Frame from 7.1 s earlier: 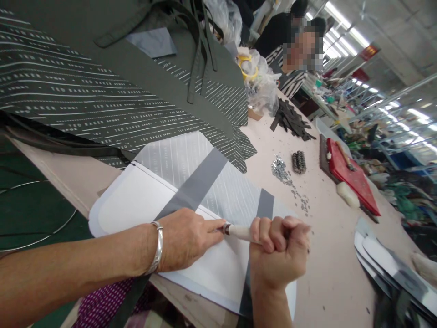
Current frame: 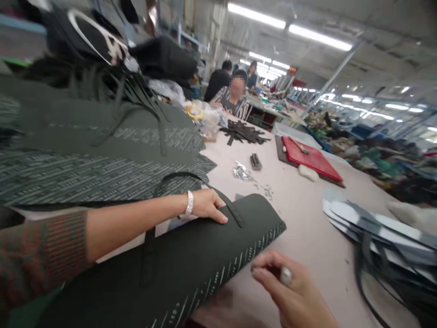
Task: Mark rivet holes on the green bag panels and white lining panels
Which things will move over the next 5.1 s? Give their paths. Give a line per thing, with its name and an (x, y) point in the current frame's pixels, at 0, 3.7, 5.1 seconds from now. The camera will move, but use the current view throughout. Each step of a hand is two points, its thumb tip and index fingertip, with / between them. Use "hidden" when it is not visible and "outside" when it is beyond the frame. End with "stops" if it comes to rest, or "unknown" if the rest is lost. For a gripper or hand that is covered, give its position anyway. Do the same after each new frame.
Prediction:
white-wrapped metal hand tool: (285, 275) (310, 237) (236, 218)
green bag panel with white lining: (171, 269) hidden (186, 235)
right hand: (253, 273)/(253, 279) (301, 235)/(295, 239) (215, 233)/(206, 228)

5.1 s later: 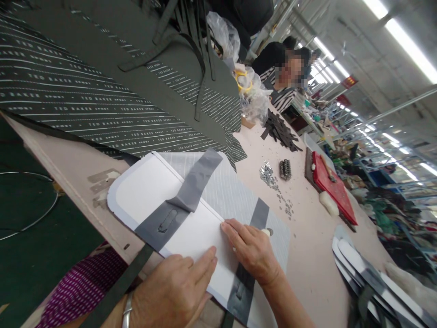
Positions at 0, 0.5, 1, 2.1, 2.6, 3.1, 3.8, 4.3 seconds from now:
white-wrapped metal hand tool: (266, 233) (274, 249) (240, 229) (235, 219) (288, 265) outside (249, 240) (249, 239)
green bag panel with white lining: (201, 228) (205, 233) (209, 229) (203, 230) (209, 230) (204, 241) (198, 236) (195, 236)
right hand: (233, 237)/(223, 226) (243, 240)/(230, 223) (230, 227)/(224, 229) (228, 221)/(224, 222) unknown

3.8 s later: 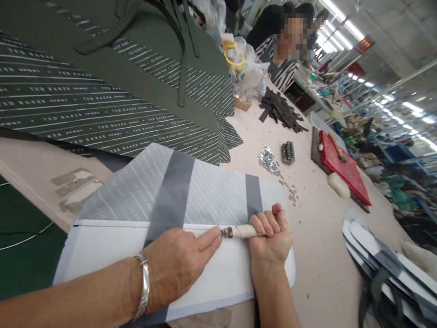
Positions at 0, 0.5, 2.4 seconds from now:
white-wrapped metal hand tool: (246, 231) (244, 232) (220, 254)
left hand: (198, 253)/(219, 241) (199, 253)/(219, 242) (202, 254)/(209, 254)
right hand: (281, 207)/(278, 208) (284, 206)/(278, 207) (201, 226)/(188, 229)

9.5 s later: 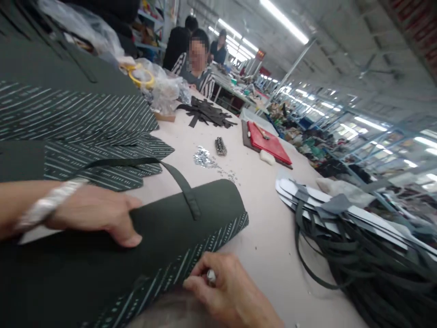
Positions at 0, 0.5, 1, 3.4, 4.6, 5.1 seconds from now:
white-wrapped metal hand tool: (211, 276) (248, 223) (265, 199) (218, 216) (170, 232) (181, 228)
right hand: (194, 281)/(193, 284) (242, 189)/(243, 188) (237, 190)/(239, 187) (196, 195)/(201, 204) (141, 229)/(147, 230) (146, 227)/(153, 224)

